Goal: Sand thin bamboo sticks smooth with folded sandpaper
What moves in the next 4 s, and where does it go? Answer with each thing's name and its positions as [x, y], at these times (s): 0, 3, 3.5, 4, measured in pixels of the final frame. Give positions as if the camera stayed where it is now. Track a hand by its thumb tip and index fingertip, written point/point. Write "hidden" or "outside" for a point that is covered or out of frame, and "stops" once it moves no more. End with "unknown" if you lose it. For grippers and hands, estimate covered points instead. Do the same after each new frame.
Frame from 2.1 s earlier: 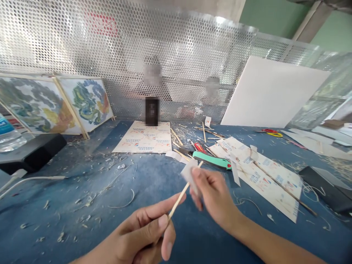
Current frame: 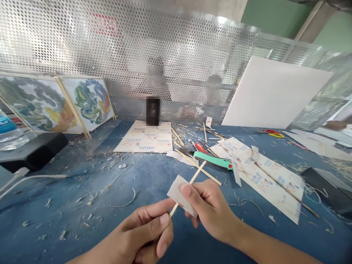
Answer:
thin bamboo stick: [180, 198] [204, 158] hidden hidden
small folded sandpaper piece: [182, 195] [195, 169] hidden hidden
black smartphone: [153, 111] [156, 99] [154, 105] [153, 106]
left hand: [175, 215]/[178, 206] [156, 107]/[148, 104] [155, 110]/[150, 107] [151, 114]/[149, 112]
right hand: [183, 181]/[188, 214] [199, 156]/[200, 186] unknown

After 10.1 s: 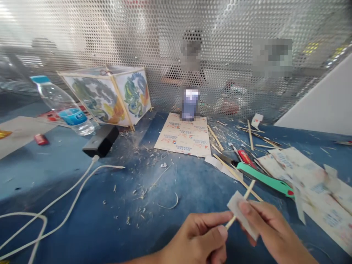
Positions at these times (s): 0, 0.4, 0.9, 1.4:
small folded sandpaper piece: [242, 213] [247, 209] [248, 220] [252, 201]
left hand: [233, 228]/[243, 220] [230, 220]/[237, 212] unknown
right hand: [240, 199]/[247, 232] [247, 193]/[248, 225] [251, 201]/[250, 236] [251, 191]/[254, 228]

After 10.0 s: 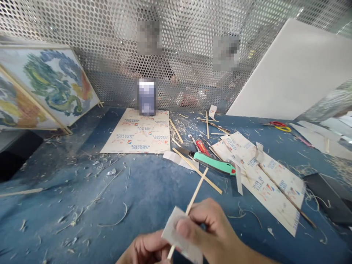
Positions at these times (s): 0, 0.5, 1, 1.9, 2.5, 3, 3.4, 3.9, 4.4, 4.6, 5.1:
thin bamboo stick: [183, 220] [185, 218] [182, 218] outside [183, 239] [179, 206] [187, 237] outside outside outside [171, 252]
small folded sandpaper piece: [181, 235] [188, 226] [197, 192] outside hidden hidden hidden hidden [192, 219] [191, 222] [202, 203]
right hand: [177, 224]/[194, 250] [183, 215]/[199, 243] [193, 180]/[202, 206] outside [192, 248]/[170, 237] [188, 210]/[165, 209] [199, 250]/[175, 248] outside [190, 208]/[191, 223] [184, 216]/[188, 237] [200, 194]/[194, 204]

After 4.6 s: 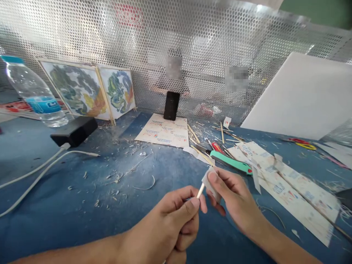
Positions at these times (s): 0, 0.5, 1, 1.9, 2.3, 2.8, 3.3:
thin bamboo stick: [188, 219] [195, 204] [193, 197] [194, 197] [195, 195] [197, 199] [201, 202]
small folded sandpaper piece: [212, 183] [221, 172] [206, 180] [204, 189] [203, 192] [218, 170] [227, 170]
left hand: [200, 197]/[201, 211] [199, 197]/[203, 205] [201, 195]/[209, 193] [199, 196]/[208, 200] [200, 195]/[210, 192] [198, 198]/[210, 193] [200, 203]/[213, 202]
right hand: [206, 175]/[208, 199] [219, 163]/[213, 176] [206, 172]/[206, 194] [201, 176]/[202, 203] [201, 178]/[202, 208] [216, 163]/[221, 190] [230, 160]/[233, 191]

